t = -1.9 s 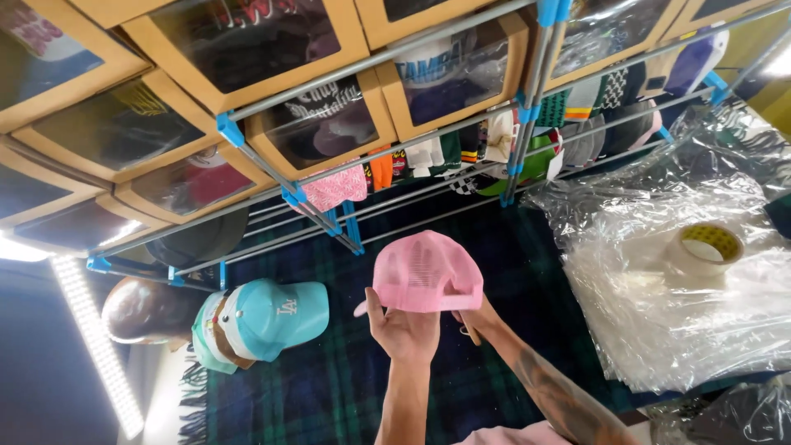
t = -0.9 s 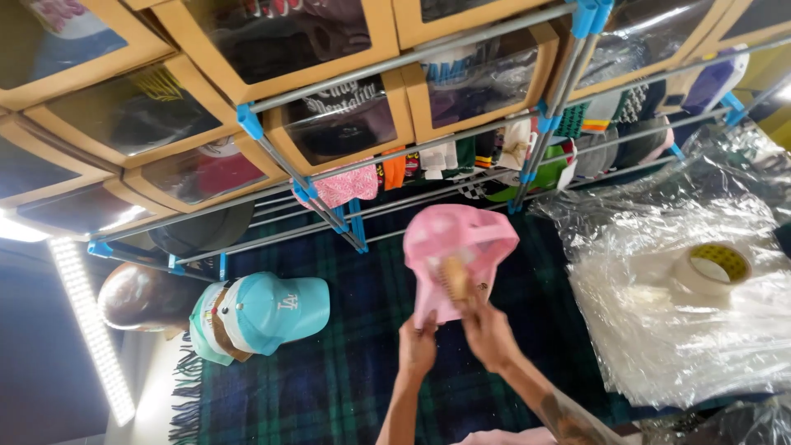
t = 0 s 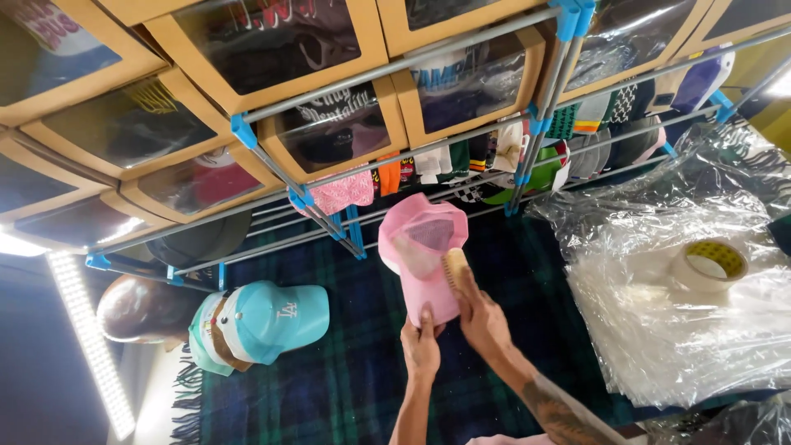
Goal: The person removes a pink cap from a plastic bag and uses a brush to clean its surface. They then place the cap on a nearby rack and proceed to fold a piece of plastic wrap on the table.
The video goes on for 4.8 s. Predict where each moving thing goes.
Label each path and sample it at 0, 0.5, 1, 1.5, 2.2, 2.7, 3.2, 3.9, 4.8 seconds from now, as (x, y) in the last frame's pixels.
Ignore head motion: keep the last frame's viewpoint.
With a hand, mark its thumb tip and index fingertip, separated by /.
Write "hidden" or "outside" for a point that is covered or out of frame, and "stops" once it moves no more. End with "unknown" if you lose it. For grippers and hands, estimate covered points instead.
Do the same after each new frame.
pink and white trucker cap: (423, 253) (430, 266) (436, 277) (403, 301) (427, 279) (413, 279) (433, 290) (427, 277) (418, 287)
wooden brush: (460, 277) (498, 291) (416, 304) (472, 289) (435, 284) (472, 237) (445, 244) (424, 287) (429, 320)
left hand: (424, 306)/(431, 302) (424, 316)/(426, 306) (399, 305)/(419, 283) (376, 296)/(387, 284) (416, 312)/(428, 285) (411, 319)/(412, 293) (461, 341)/(456, 303) (428, 320)/(421, 289) (377, 315)/(404, 287)
right hand: (458, 305)/(461, 274) (491, 284)/(490, 275) (442, 328)/(433, 294) (483, 311)/(485, 285) (453, 316)/(452, 278) (480, 271)/(480, 241) (455, 277)/(447, 251) (445, 299)/(437, 267) (450, 340)/(446, 309)

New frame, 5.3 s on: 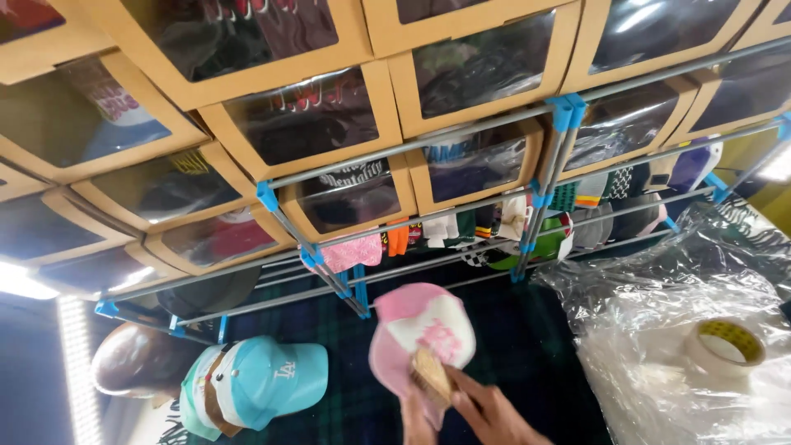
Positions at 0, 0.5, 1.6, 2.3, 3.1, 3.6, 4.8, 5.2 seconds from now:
pink and white trucker cap: hidden hidden (407, 333) (389, 338) (420, 339) (454, 376) (430, 361) (421, 350)
wooden brush: (434, 377) (423, 335) (405, 366) (485, 376) (532, 393) stops
right hand: (453, 392)/(440, 361) (440, 361)/(429, 339) (434, 375)/(430, 349) (493, 401)/(501, 375) (464, 388)/(473, 357) (472, 323)/(494, 341) (473, 350)/(477, 344) (466, 364)/(470, 365)

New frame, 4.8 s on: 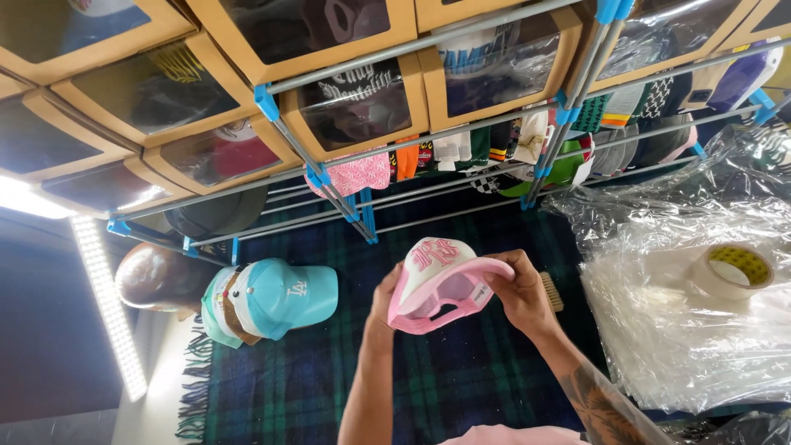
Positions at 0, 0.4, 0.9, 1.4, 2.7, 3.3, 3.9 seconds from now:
pink and white trucker cap: (442, 284) (434, 275) (448, 267) (440, 266) (434, 287) (456, 326) (453, 267)
left hand: (402, 261)/(417, 253) (402, 266)/(430, 245) (432, 282)/(402, 265) (427, 275)/(439, 261) (399, 308)/(405, 296) (418, 328)/(421, 324) (418, 279)/(414, 274)
right hand: (487, 274)/(491, 268) (478, 288)/(483, 288) (495, 276)/(496, 269) (474, 283)/(478, 277) (495, 288)/(501, 268) (496, 302)/(490, 301) (486, 246)/(489, 232)

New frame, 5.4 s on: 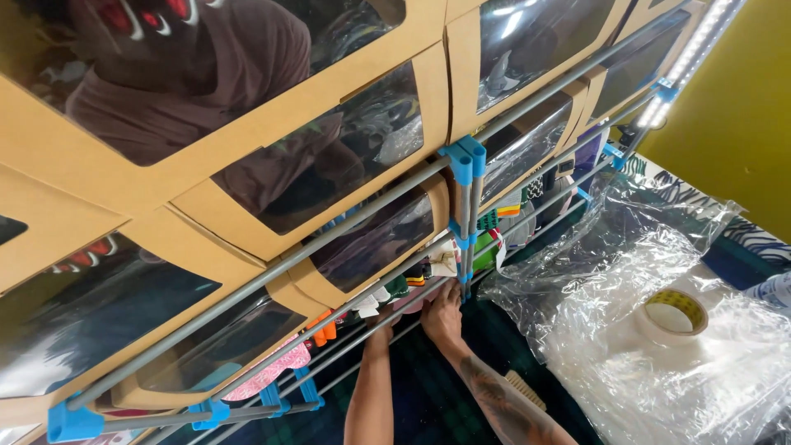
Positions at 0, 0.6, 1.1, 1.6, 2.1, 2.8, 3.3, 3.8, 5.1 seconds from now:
clear plastic bag: (606, 257) (606, 257) (593, 261) (526, 364) outside outside outside outside outside
left hand: (376, 287)/(376, 277) (422, 299)/(408, 295) (530, 307)/(530, 315) outside outside outside outside outside outside
right hand: (423, 300)/(454, 275) (476, 348)/(473, 330) (643, 252)/(702, 261) (602, 345)/(602, 348) (431, 405)/(432, 408) outside/(326, 441) outside/(325, 434) outside/(353, 438) outside/(394, 442)

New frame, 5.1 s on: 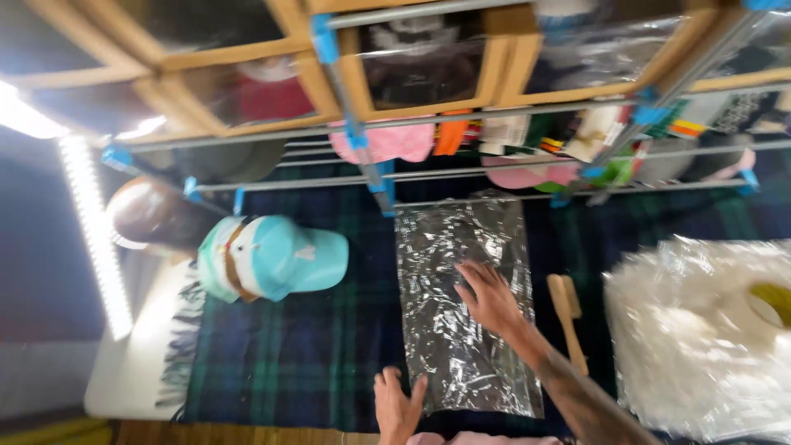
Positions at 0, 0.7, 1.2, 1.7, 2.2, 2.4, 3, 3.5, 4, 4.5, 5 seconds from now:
clear plastic bag: (467, 307) (458, 314) (461, 312) (462, 313) (467, 318) (466, 319) (461, 324) (456, 312) (469, 304) (464, 288) (466, 298)
left hand: (429, 378)/(406, 374) (420, 363)/(406, 347) (491, 385)/(487, 350) (418, 411)/(418, 413) (405, 401)/(390, 382) (431, 379)/(420, 358) (421, 393)/(397, 369) (433, 308)/(428, 284) (433, 248)/(425, 227) (458, 317)/(459, 291) (456, 365)/(447, 333)
right hand: (458, 289)/(455, 267) (421, 275)/(414, 256) (518, 381)/(523, 400) (522, 406)/(525, 409) (540, 390)/(554, 370) (476, 374)/(474, 347) (387, 298)/(378, 275) (434, 290)/(438, 265) (476, 236)/(485, 214) (463, 318)/(468, 291) (486, 350)/(495, 319)

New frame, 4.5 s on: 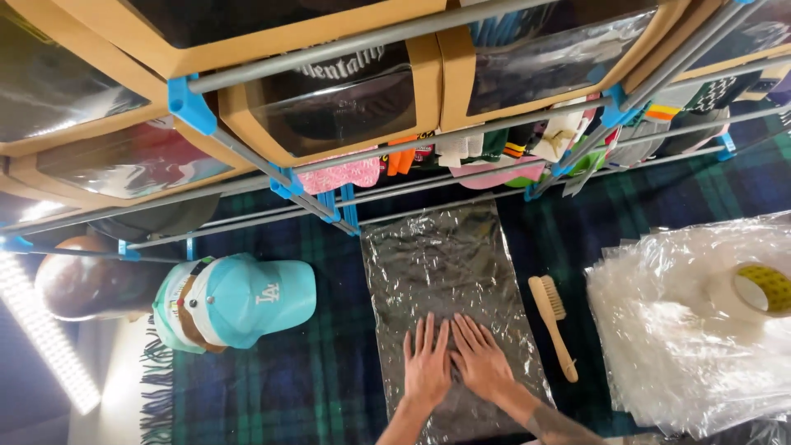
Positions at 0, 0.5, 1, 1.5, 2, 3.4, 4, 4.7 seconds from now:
clear plastic bag: (447, 315) (451, 326) (450, 338) (462, 353) (464, 377) (434, 337) (447, 345) (451, 350)
left hand: (444, 350)/(442, 320) (448, 403)/(435, 369) (423, 444)/(402, 410) outside (375, 407)/(380, 397) (387, 400)/(385, 421) (393, 398)/(389, 414) (430, 361)/(412, 332)
right hand: (451, 349)/(452, 317) (478, 380)/(484, 344) (513, 401)/(517, 366) outside outside/(541, 397) (508, 339)/(515, 358) (527, 350)/(529, 368) (431, 349)/(431, 318)

